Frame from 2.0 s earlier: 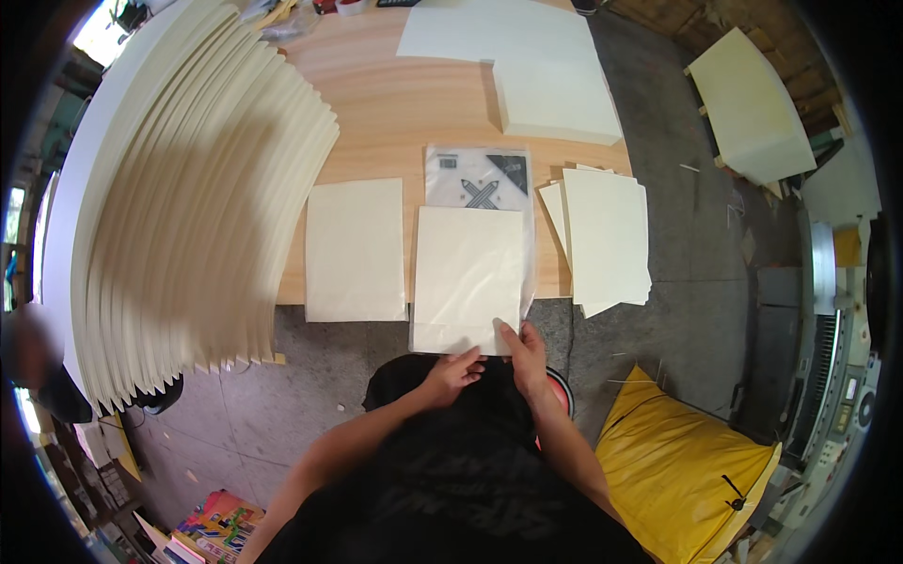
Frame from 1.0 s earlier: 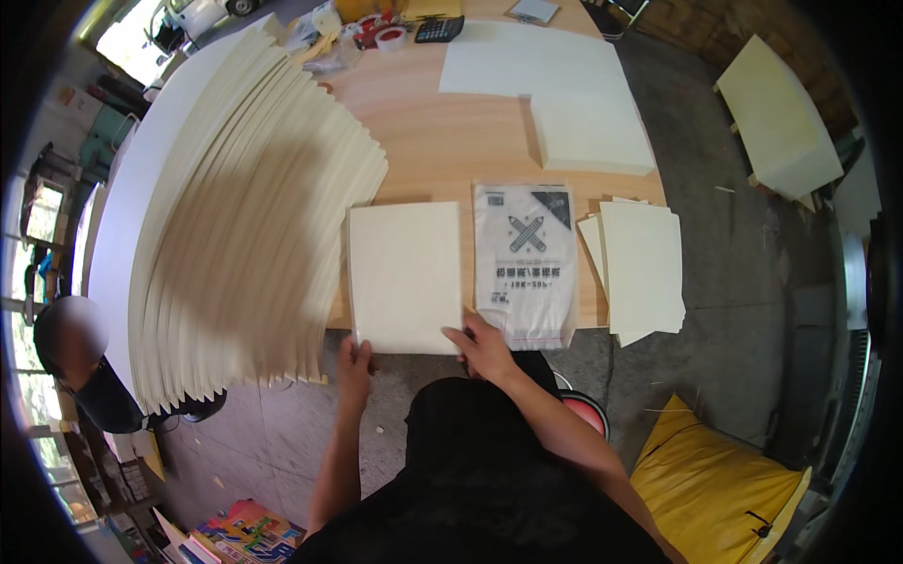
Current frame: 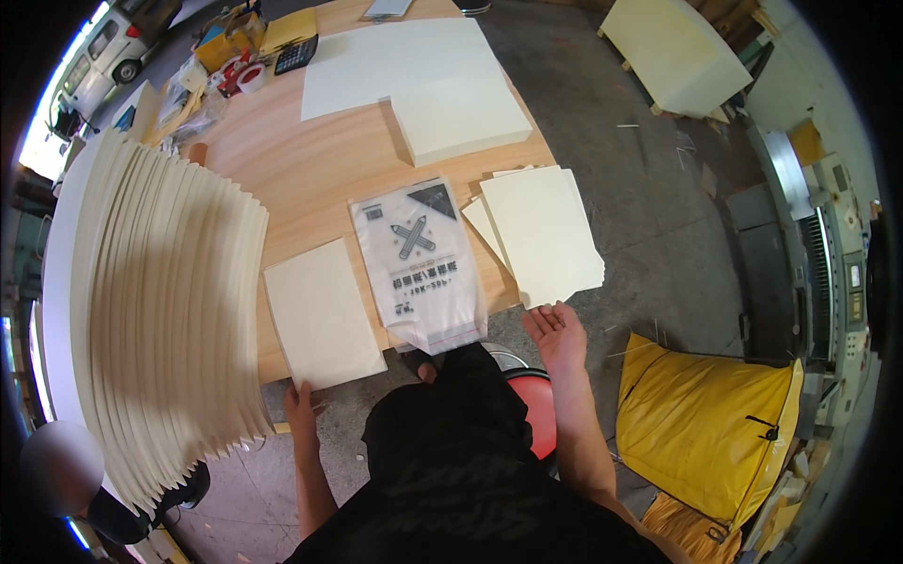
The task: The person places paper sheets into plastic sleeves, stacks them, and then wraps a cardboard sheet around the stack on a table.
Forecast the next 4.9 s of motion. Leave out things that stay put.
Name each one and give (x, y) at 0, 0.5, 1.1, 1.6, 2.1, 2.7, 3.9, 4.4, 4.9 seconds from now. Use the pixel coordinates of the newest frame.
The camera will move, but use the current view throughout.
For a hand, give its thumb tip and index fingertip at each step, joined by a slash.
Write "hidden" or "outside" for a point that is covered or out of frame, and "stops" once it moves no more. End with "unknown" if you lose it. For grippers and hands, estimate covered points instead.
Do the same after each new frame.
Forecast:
bundle of cream paper sheets: (540, 235) (546, 229) (497, 379) (485, 356) (476, 341) (484, 338) (425, 280) stops
printed clear plastic sleeve: (418, 265) (418, 265) (419, 255) (418, 248) (411, 241) (418, 252) (426, 284) stops
left hand: (305, 383)/(305, 382) (413, 331)/(417, 315) (424, 308)/(425, 288) (397, 313)/(397, 280) (405, 307)/(401, 309) (400, 323)/(383, 300) (434, 376)/(444, 373) (473, 356)/(471, 352) (487, 360)/(481, 357)
right hand: (558, 305)/(552, 306) (576, 259)/(565, 261) (550, 393)/(542, 382) (527, 393)/(514, 389) (520, 382)/(510, 376) (513, 385)/(511, 373) (452, 341)/(439, 351) (510, 331)/(481, 356) (505, 330)/(481, 357)

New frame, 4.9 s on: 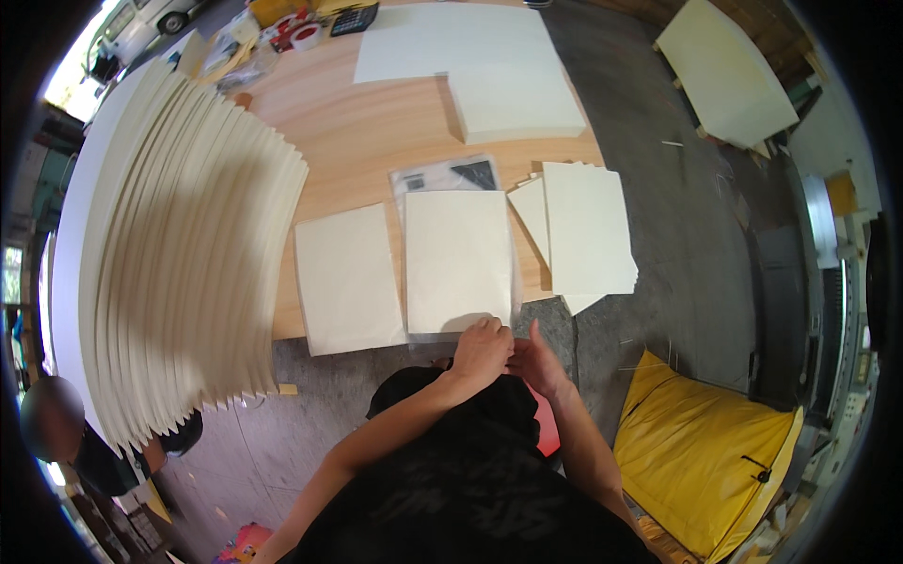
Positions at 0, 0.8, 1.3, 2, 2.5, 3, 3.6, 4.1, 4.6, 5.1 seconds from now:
bundle of cream paper sheets: (459, 262) (466, 268) (468, 286) (469, 294) (444, 286) (347, 277) stops
printed clear plastic sleeve: (459, 266) (466, 279) (469, 289) (469, 294) (444, 286) (347, 277) stops
bundle of cream paper sheets: (587, 230) (587, 230) (587, 230) (587, 230) (587, 230) (587, 230) (587, 230) (619, 222) (521, 365) (513, 367)
printed clear plastic sleeve: (446, 176) (446, 176) (446, 176) (446, 176) (446, 176) (446, 176) (446, 176) (463, 239) (463, 233) (463, 230)
left hand: (509, 349)/(504, 345) (363, 394)/(363, 380) (429, 364)/(419, 364) (460, 338)/(466, 341) (399, 365)/(400, 361) (311, 341)/(298, 334) (493, 312)/(498, 294) (460, 299)/(465, 279) (471, 285)/(464, 271) (470, 283)/(471, 259)
right hand: (532, 322)/(503, 345) (528, 349)/(524, 327) (521, 356)/(526, 348) (508, 339)/(507, 349) (491, 345)/(486, 345) (423, 326)/(427, 327) (594, 288)/(580, 297) (623, 268)/(620, 261) (572, 402)/(561, 395) (563, 401)/(554, 388)

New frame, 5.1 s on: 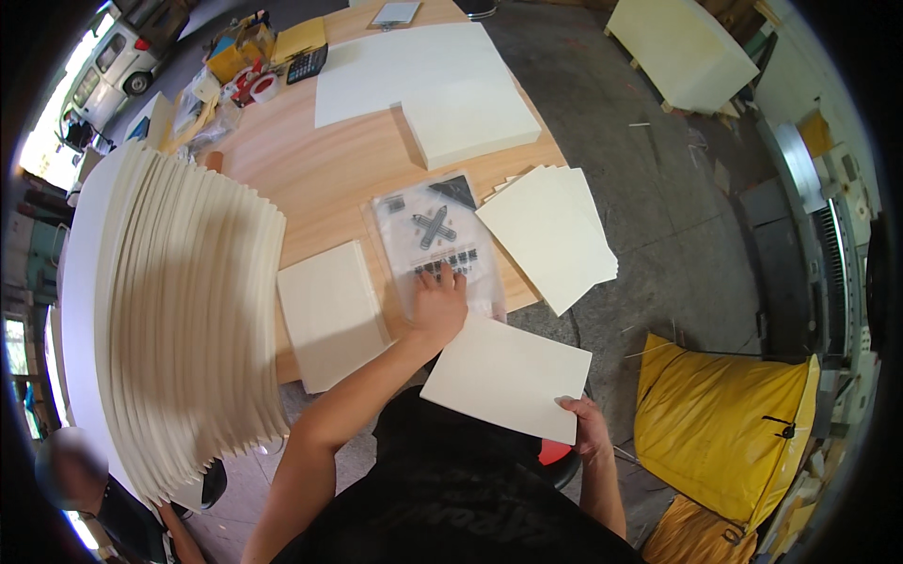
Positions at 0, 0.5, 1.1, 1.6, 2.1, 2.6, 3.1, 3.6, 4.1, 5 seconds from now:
bundle of cream paper sheets: (508, 376) (506, 349) (502, 332) (477, 333) (440, 281) (433, 281) (435, 284) (443, 288) (439, 296) (459, 320)
printed clear plastic sleeve: (437, 254) (437, 249) (433, 253) (451, 283) (441, 287) (435, 286) (437, 288) (446, 298) (439, 300) (458, 320)
left hand: (455, 302)/(452, 279) (418, 309)/(402, 305) (430, 327)/(436, 314) (480, 362)/(495, 353) (462, 379)/(473, 378) (485, 360)/(483, 355) (500, 360)/(498, 356) (331, 466)/(329, 453) (422, 377)/(413, 377) (415, 372)/(438, 373)
right hand: (564, 400)/(554, 389) (547, 398)/(537, 394) (535, 386)/(530, 371) (507, 379)/(494, 376) (465, 340)/(451, 346) (526, 333)/(501, 351) (510, 327)/(494, 348) (523, 348)/(521, 342) (513, 353)/(505, 345) (506, 353)/(503, 365)

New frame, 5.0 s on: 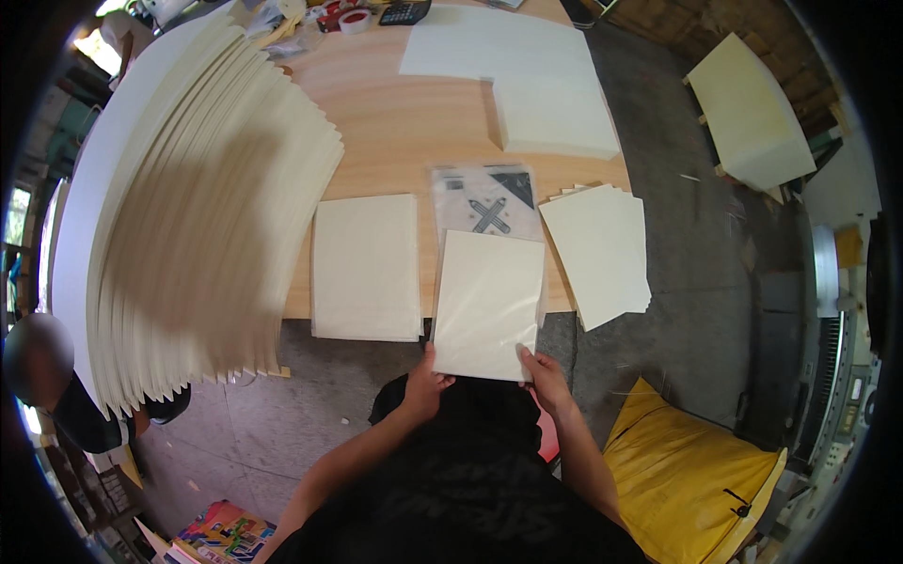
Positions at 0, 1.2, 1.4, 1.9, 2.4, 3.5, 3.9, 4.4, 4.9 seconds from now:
bundle of cream paper sheets: (488, 305) (366, 262) stops
printed clear plastic sleeve: (488, 305) (366, 262) stops
bundle of cream paper sheets: (594, 255) (594, 255) (594, 255) (600, 249) (532, 372) (522, 343) (522, 343) (528, 341) (523, 326)
printed clear plastic sleeve: (485, 207) (485, 207) (485, 207) (503, 244) (498, 226) (490, 225) stops
left hand: (427, 344)/(448, 352) (437, 303)/(438, 281) (480, 294)/(483, 285) (479, 304)/(476, 295) (474, 294)/(477, 286) (453, 284)/(449, 279) (449, 279)/(459, 269) (455, 283)/(461, 278) (465, 310)/(464, 290)
right hand: (523, 351)/(515, 362) (612, 330)/(600, 328) (623, 325)/(607, 326) (633, 283)/(621, 286) (585, 393)/(576, 384) (557, 392)/(541, 378) (556, 390)/(546, 373) (552, 392)/(548, 376) (547, 377)/(536, 366)

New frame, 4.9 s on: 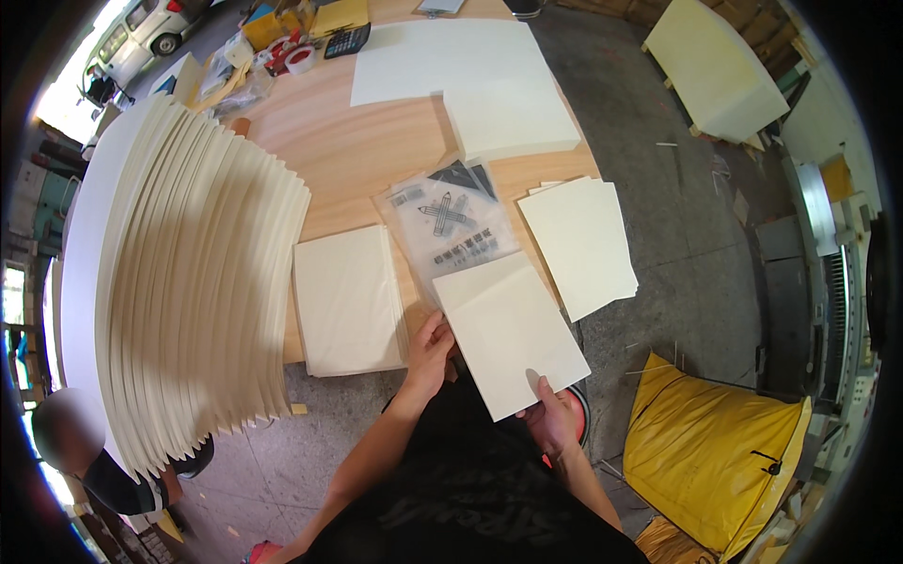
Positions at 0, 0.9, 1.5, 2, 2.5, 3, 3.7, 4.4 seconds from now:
bundle of cream paper sheets: (511, 334) (481, 278) (475, 276) (473, 277) (471, 288) (478, 285) (484, 293) (490, 304)
printed clear plastic sleeve: (460, 250) (480, 285) (475, 281) (473, 282) (470, 294) (479, 296) (484, 296) (490, 304)
left hand: (454, 327)/(450, 307) (470, 370)/(479, 369) (504, 356)/(506, 352) (521, 364)/(520, 355) (489, 392)/(481, 386) (330, 448)/(328, 446) (447, 375)/(439, 372) (481, 356)/(486, 359)
right hand: (544, 380)/(532, 370) (496, 343)/(479, 347) (521, 361)/(519, 361) (543, 351)/(522, 361) (515, 336)/(508, 353) (538, 328)/(534, 339) (535, 363)/(533, 355) (531, 334)/(532, 339)

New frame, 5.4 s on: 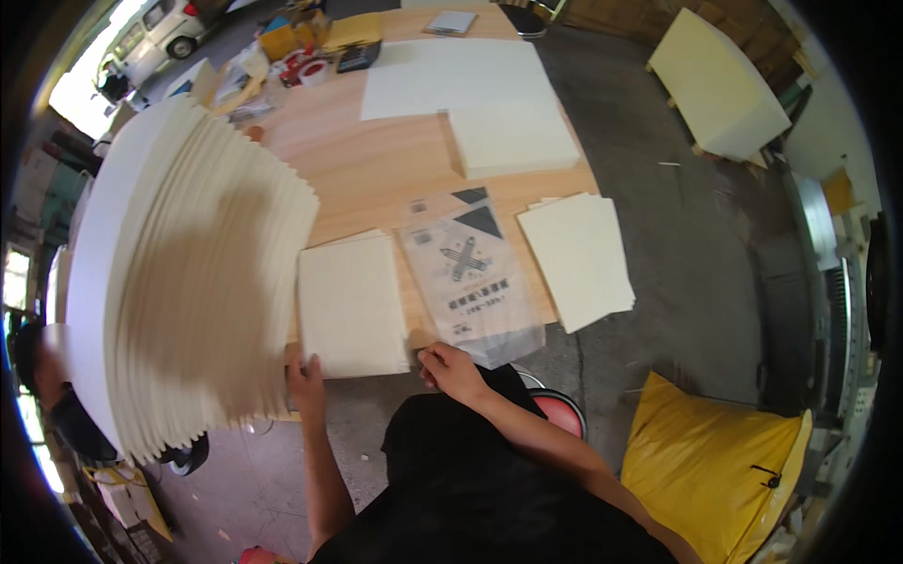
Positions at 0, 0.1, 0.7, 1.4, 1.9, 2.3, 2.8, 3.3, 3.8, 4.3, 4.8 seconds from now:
bundle of cream paper sheets: (576, 261) (576, 261) (577, 258) (547, 355) (523, 384) (526, 354) (531, 348) (501, 351) (486, 290) stops
printed clear plastic sleeve: (471, 283) (471, 283) (470, 280) (462, 258) (465, 256) (465, 254) (471, 252) (471, 276) (485, 298) stops
left hand: (309, 364)/(294, 354) (309, 362)/(292, 350) (475, 320)/(475, 308) (478, 311)/(471, 277) (475, 294)/(473, 273) (440, 304)/(437, 279) (452, 322)/(461, 307) (494, 358)/(502, 348) (475, 386)/(482, 380) (505, 377)/(505, 372) (522, 375)/(519, 370)
right hand: (424, 356)/(425, 363) (458, 356)/(456, 362) (612, 314)/(600, 316) (600, 380)/(592, 368) (578, 405)/(565, 396) (566, 400)/(552, 389) (561, 400)/(561, 385) (525, 397)/(513, 390) (491, 349)/(473, 352) (551, 357)/(533, 367) (544, 348)/(516, 366)

